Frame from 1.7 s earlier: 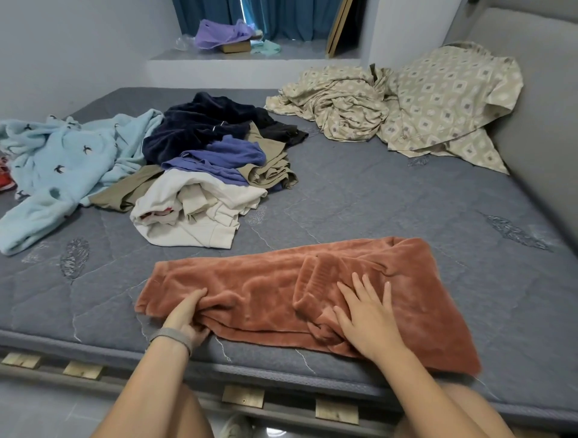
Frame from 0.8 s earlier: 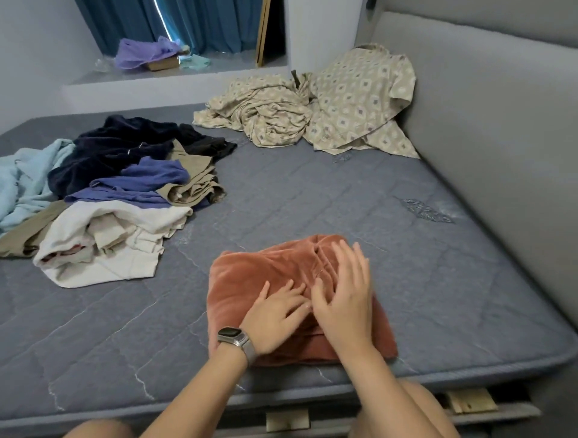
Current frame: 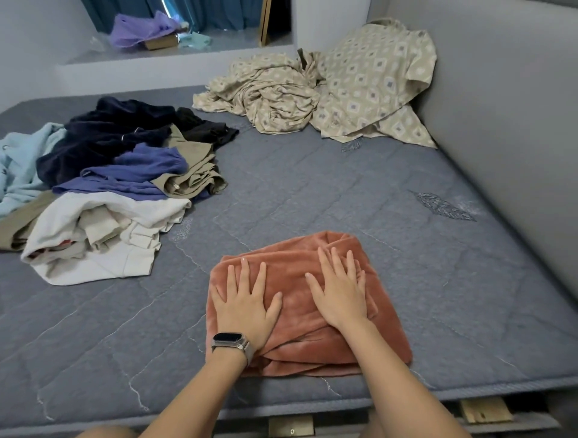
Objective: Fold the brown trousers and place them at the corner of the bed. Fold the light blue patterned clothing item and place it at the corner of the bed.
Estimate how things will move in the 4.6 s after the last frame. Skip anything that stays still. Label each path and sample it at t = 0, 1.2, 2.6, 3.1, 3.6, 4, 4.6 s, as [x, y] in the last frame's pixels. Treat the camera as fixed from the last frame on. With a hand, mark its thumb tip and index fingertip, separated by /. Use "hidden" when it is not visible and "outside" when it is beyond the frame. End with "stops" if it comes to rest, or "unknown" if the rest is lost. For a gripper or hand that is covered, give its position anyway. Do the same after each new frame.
brown velvet trousers: [300, 303] [256, 268] hidden outside outside outside outside
left hand: [280, 293]/[263, 266] [205, 266]/[217, 287] unknown
right hand: [307, 271]/[321, 245] [311, 272]/[322, 279] outside outside outside outside outside

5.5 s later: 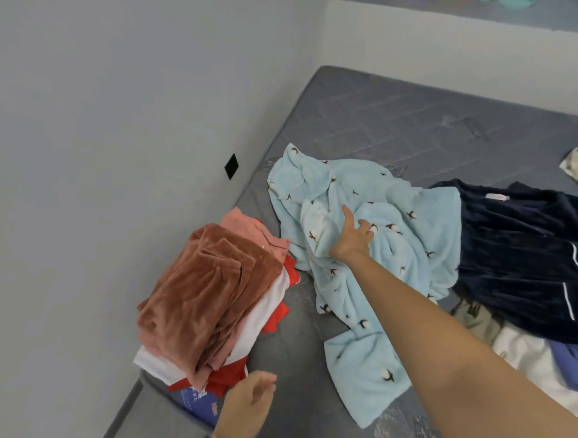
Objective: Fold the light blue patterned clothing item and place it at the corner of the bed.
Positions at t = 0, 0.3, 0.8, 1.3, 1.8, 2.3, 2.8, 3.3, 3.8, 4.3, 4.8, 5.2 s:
light blue patterned pajama top: [361, 253] [361, 256] [359, 253] [481, 324] outside outside outside outside outside outside outside outside
left hand: [276, 389]/[284, 372] [254, 390]/[268, 377] outside outside/[524, 409] outside unknown
right hand: [333, 250]/[343, 208] [362, 256]/[359, 259] [374, 250]/[362, 250] unknown

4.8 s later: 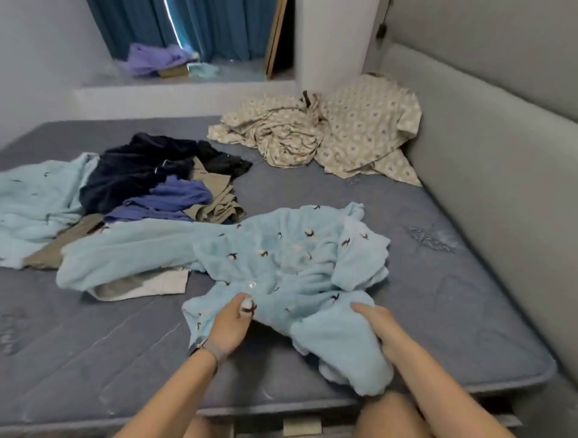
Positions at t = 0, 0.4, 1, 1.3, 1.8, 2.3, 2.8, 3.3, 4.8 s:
light blue patterned pajama top: [284, 271] [277, 248] outside outside [359, 340] [271, 154] [287, 146] [289, 257] [289, 289]
left hand: [253, 303]/[258, 309] [200, 195]/[205, 198] unknown
right hand: [348, 306]/[348, 310] [444, 162]/[421, 167] unknown

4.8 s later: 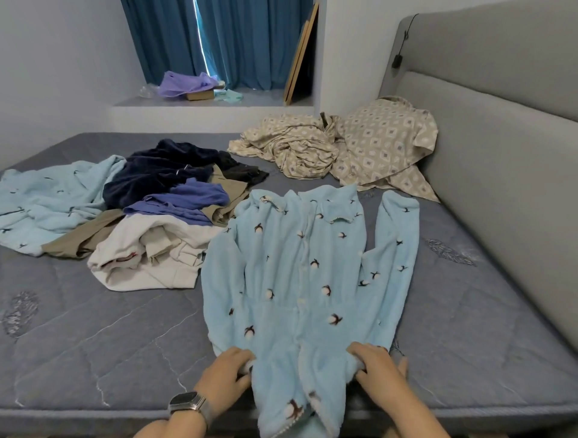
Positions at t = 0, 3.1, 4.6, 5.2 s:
light blue patterned pajama top: [303, 284] [294, 266] [284, 203] [205, 62]
left hand: [256, 371]/[266, 365] [308, 323]/[310, 315] [186, 62]/[183, 66] unknown
right hand: [358, 371]/[345, 361] [321, 307]/[343, 319] [423, 45]/[420, 23] unknown

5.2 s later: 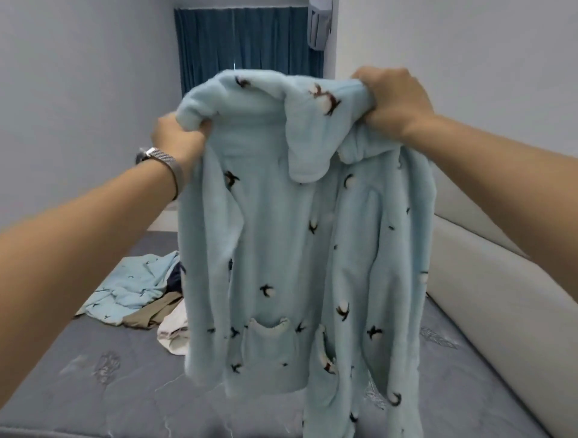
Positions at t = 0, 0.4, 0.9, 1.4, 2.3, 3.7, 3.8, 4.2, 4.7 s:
light blue patterned pajama top: [303, 248] [301, 263] [305, 327] [305, 349] [310, 344] [306, 347] [306, 347] [295, 343] [285, 354]
left hand: [210, 116]/[207, 122] [232, 151]/[231, 156] [275, 277]/[267, 275] [285, 313]/[278, 301] [275, 404]/[275, 387] unknown
right hand: [369, 106]/[353, 88] [338, 144]/[326, 136] [328, 274]/[326, 266] [327, 304]/[328, 298] [331, 405]/[333, 403] unknown

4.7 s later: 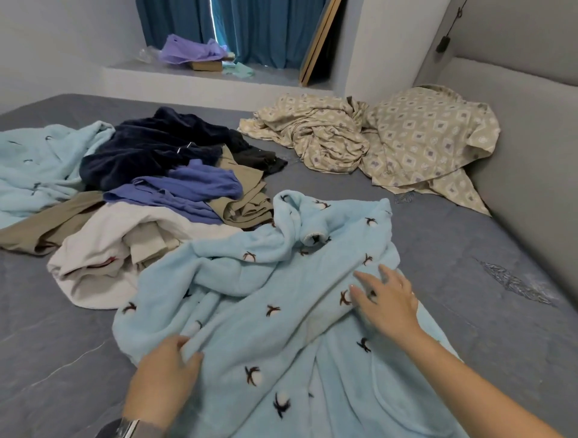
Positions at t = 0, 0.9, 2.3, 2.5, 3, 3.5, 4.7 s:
light blue patterned pajama top: [284, 321] [284, 291] [293, 307] [296, 323] [323, 334] [338, 314] [350, 323]
left hand: [202, 341]/[198, 331] [282, 329]/[282, 313] [206, 271]/[207, 273] [279, 301]/[285, 297] [411, 412]/[427, 408] [277, 262]/[300, 235] [304, 250]/[333, 238]
right hand: [352, 286]/[355, 272] [343, 187]/[337, 186] [304, 227]/[292, 205] [317, 245]/[312, 253] [438, 353]/[416, 316] [445, 370]/[426, 326] [471, 372]/[439, 365]

